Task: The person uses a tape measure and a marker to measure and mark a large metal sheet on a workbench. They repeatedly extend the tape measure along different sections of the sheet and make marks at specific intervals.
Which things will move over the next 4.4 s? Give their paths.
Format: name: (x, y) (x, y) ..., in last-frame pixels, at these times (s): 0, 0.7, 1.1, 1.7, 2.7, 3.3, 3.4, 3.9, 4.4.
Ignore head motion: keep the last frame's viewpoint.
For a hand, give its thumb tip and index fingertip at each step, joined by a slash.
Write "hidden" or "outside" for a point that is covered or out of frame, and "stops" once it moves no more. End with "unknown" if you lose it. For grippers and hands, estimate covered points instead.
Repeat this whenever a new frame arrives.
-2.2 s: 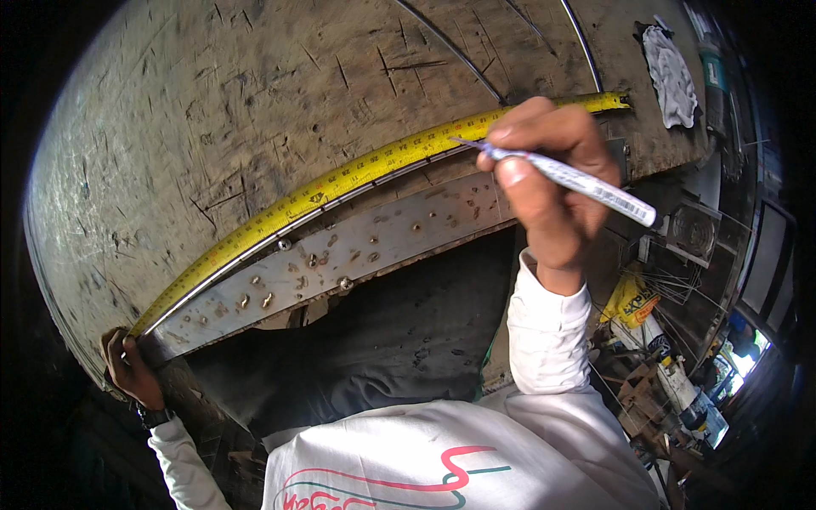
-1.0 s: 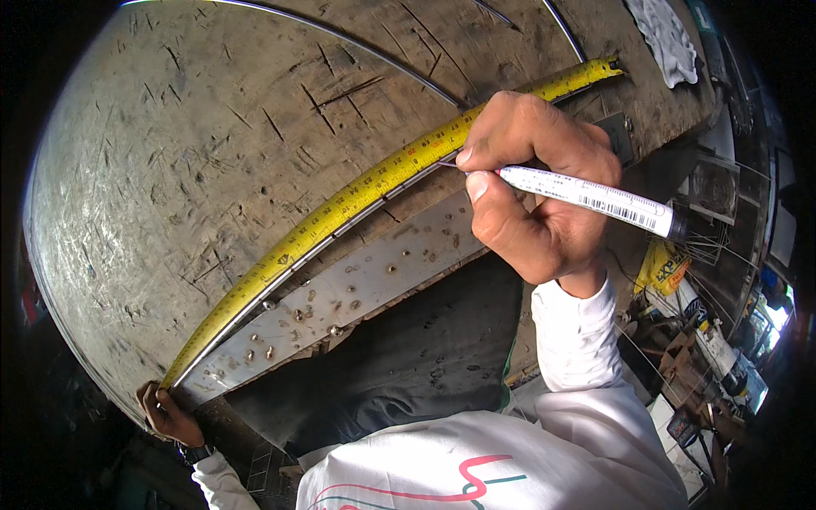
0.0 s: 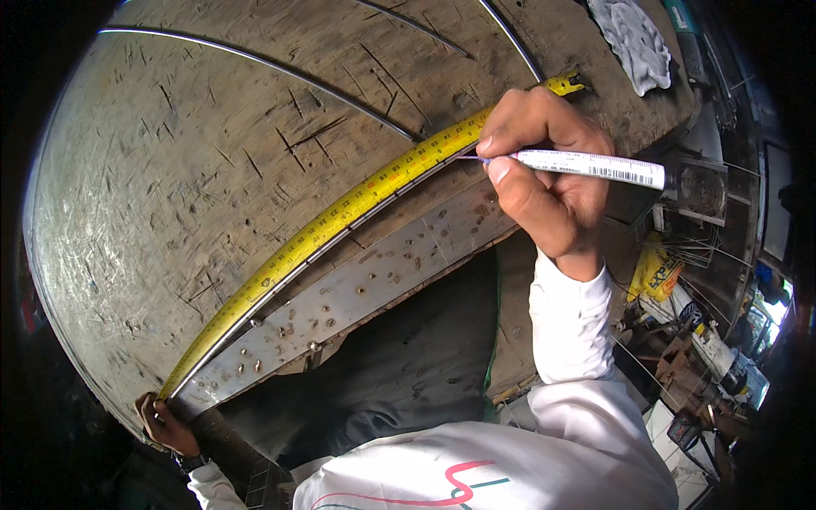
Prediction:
white long-nib marker: (580, 164) (562, 174) (574, 167) (602, 151) (602, 149) (625, 133) (619, 129) (619, 131) (657, 127)
right hand: (501, 170)/(499, 153) (490, 171)/(484, 159) (506, 169)/(497, 152) (531, 147)/(532, 133) (536, 139)/(537, 128) (562, 123)/(564, 119) (557, 123)/(561, 118) (555, 128)/(557, 123) (623, 75)/(614, 55)

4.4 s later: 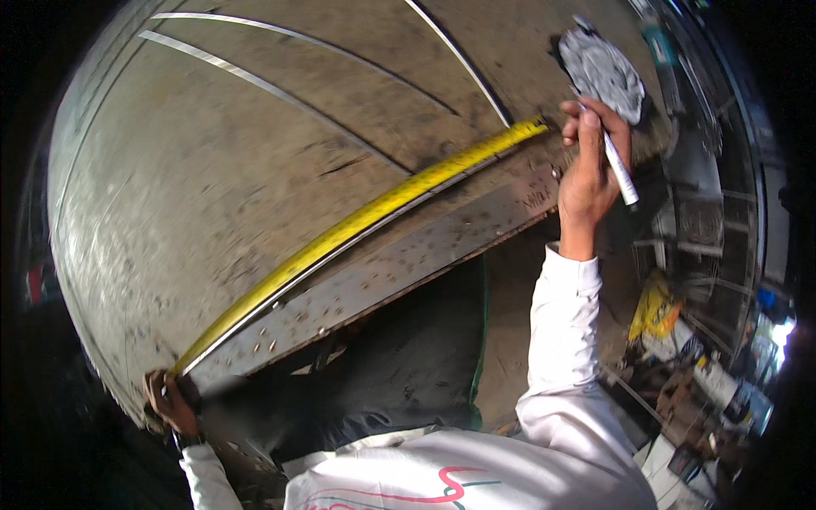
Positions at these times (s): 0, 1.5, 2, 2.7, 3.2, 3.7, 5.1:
yellow tape measure: (344, 231) (209, 296) (145, 303) (151, 415) (195, 411) (231, 324) (169, 353)
white long-nib marker: (612, 156) (617, 102) (595, 111) (311, 443) (368, 408) (436, 294) (440, 168)
left hand: (167, 377)/(164, 374) (157, 408)/(150, 399) (231, 439)/(238, 432) (254, 430)/(259, 420) (181, 415)/(187, 401) (164, 415)/(152, 420) (144, 400)/(130, 400)
right hand: (580, 116)/(575, 99) (584, 78)/(576, 64) (575, 84)/(567, 72) (296, 450)/(274, 419) (345, 384)/(318, 376) (405, 274)/(372, 259) (399, 156)/(390, 134)

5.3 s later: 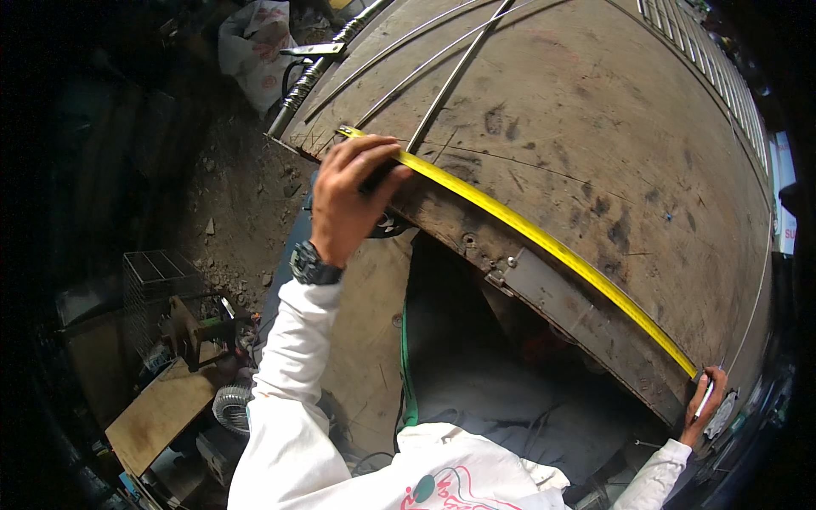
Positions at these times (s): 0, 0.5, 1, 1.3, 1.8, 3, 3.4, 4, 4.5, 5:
yellow tape measure: (529, 231) (521, 241) (519, 241) (518, 241) (519, 243) (527, 241) (539, 241) (546, 244) (534, 243) (591, 278)
left hand: (405, 176)/(397, 149) (429, 198)/(404, 170) (431, 197)/(407, 170) (417, 198)/(404, 163) (407, 196)/(398, 159) (396, 177)/(409, 159) (403, 176)/(414, 154) (404, 178)/(418, 155) (400, 178)/(412, 155) (364, 161)/(381, 145)
right hand: (706, 378)/(709, 372) (697, 380)/(703, 371) (701, 382)/(708, 367) (701, 376)/(705, 364) (701, 376)/(705, 365) (700, 385)/(714, 369) (704, 382)/(716, 367) (703, 382)/(716, 367) (704, 393)/(719, 378) (689, 371)/(709, 369)

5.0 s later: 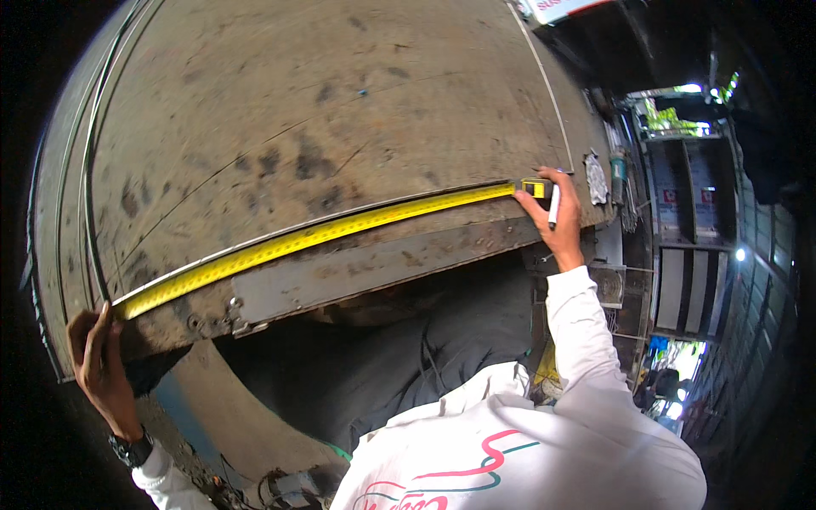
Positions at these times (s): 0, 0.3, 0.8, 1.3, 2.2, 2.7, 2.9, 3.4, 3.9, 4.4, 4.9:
yellow tape measure: (325, 232) (361, 230) (441, 208) (455, 204) (330, 242) (332, 236) (328, 237) (221, 270) (176, 289) (188, 282) (185, 285)
white long-nib marker: (555, 204) (553, 201) (607, 185) (608, 177) (615, 181) (571, 187) (502, 211) (476, 226) (223, 261) (286, 289) (267, 294)
left hand: (108, 329)/(104, 306) (104, 333)/(100, 312) (95, 343)/(89, 321) (83, 364)/(78, 342) (111, 332)/(103, 309) (109, 330)/(102, 306) (109, 333)/(102, 309) (129, 325)/(114, 300) stops
right hand: (523, 193)/(544, 174) (535, 192)/(546, 175) (592, 181)/(596, 173) (591, 174)/(593, 171) (604, 176)/(617, 173) (562, 160)/(555, 142) (478, 184)/(467, 158) (449, 211)/(441, 185) (207, 263)/(195, 218) (275, 272)/(245, 272) (262, 274)/(226, 281)

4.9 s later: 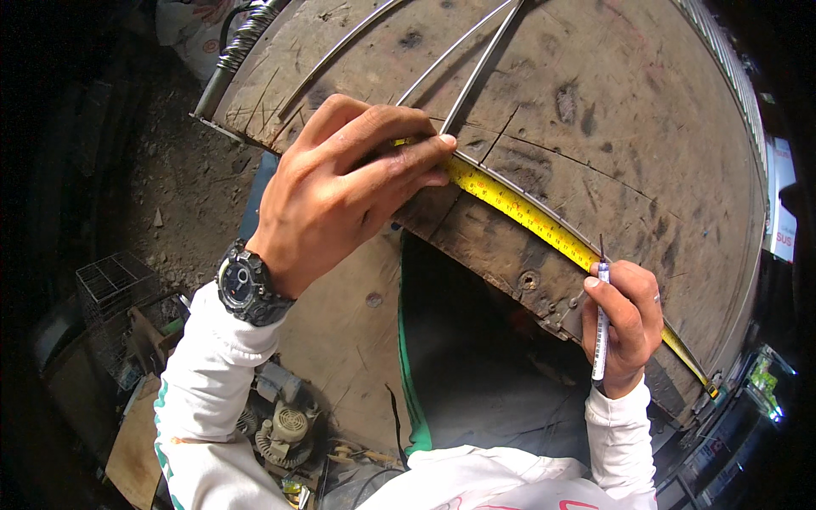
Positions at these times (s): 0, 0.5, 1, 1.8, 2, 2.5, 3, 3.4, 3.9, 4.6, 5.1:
yellow tape measure: (558, 238) (559, 237) (561, 237) (562, 240) (563, 240) (564, 240) (566, 244) (568, 244) (567, 243) (534, 218) (528, 213)
white long-nib marker: (602, 319) (602, 316) (601, 317) (603, 318) (605, 317) (605, 318) (609, 318) (611, 317) (615, 314) (592, 136) (592, 140)
right hand: (589, 289)/(594, 280) (583, 288)/(592, 277) (583, 290)/(591, 278) (588, 286)/(598, 278) (588, 285)/(599, 277) (591, 288)/(602, 276) (593, 286)/(606, 273) (596, 286)/(608, 272) (602, 286)/(614, 261) (527, 138)/(527, 134) (521, 142)/(519, 135)

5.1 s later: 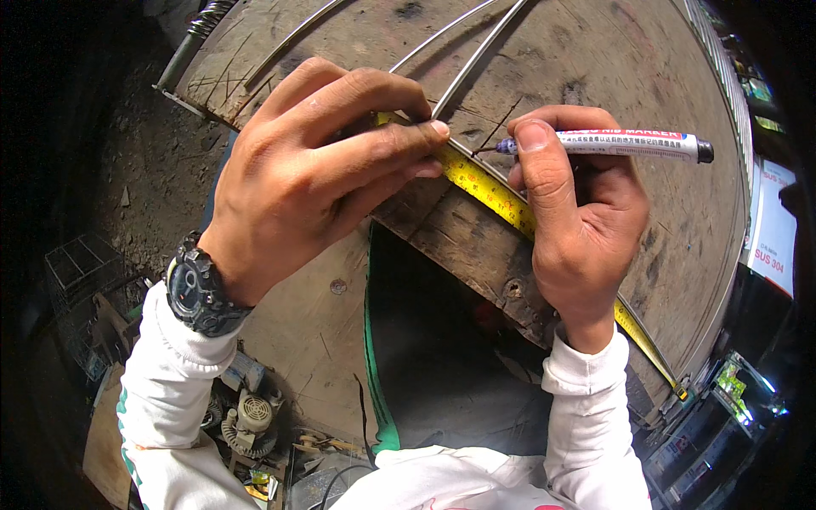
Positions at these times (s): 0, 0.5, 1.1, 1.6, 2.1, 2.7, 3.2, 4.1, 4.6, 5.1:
yellow tape measure: (520, 215) (549, 240) (551, 242) (546, 237) (566, 256) (547, 246) (543, 245) (549, 256) (546, 254) (554, 267)
white long-nib marker: (603, 144) (652, 162) (640, 190) (639, 188) (687, 230) (657, 239) (657, 237) (662, 273) (661, 272) (671, 295)
left hand: (402, 169)/(451, 129) (399, 166)/(445, 128) (393, 165)/(439, 127) (389, 162)/(433, 127) (391, 157)/(433, 125) (386, 155)/(421, 121) (383, 154)/(419, 122) (374, 145)/(412, 116) (371, 144)/(408, 116) (361, 138)/(403, 113)
right hand: (525, 136)/(519, 128) (610, 142)/(578, 124) (575, 180)/(565, 173) (569, 175)/(561, 170) (656, 215)/(632, 189) (608, 229)/(598, 220) (604, 224)/(596, 217) (621, 259)/(611, 251) (620, 256)/(610, 248) (643, 281)/(631, 270)

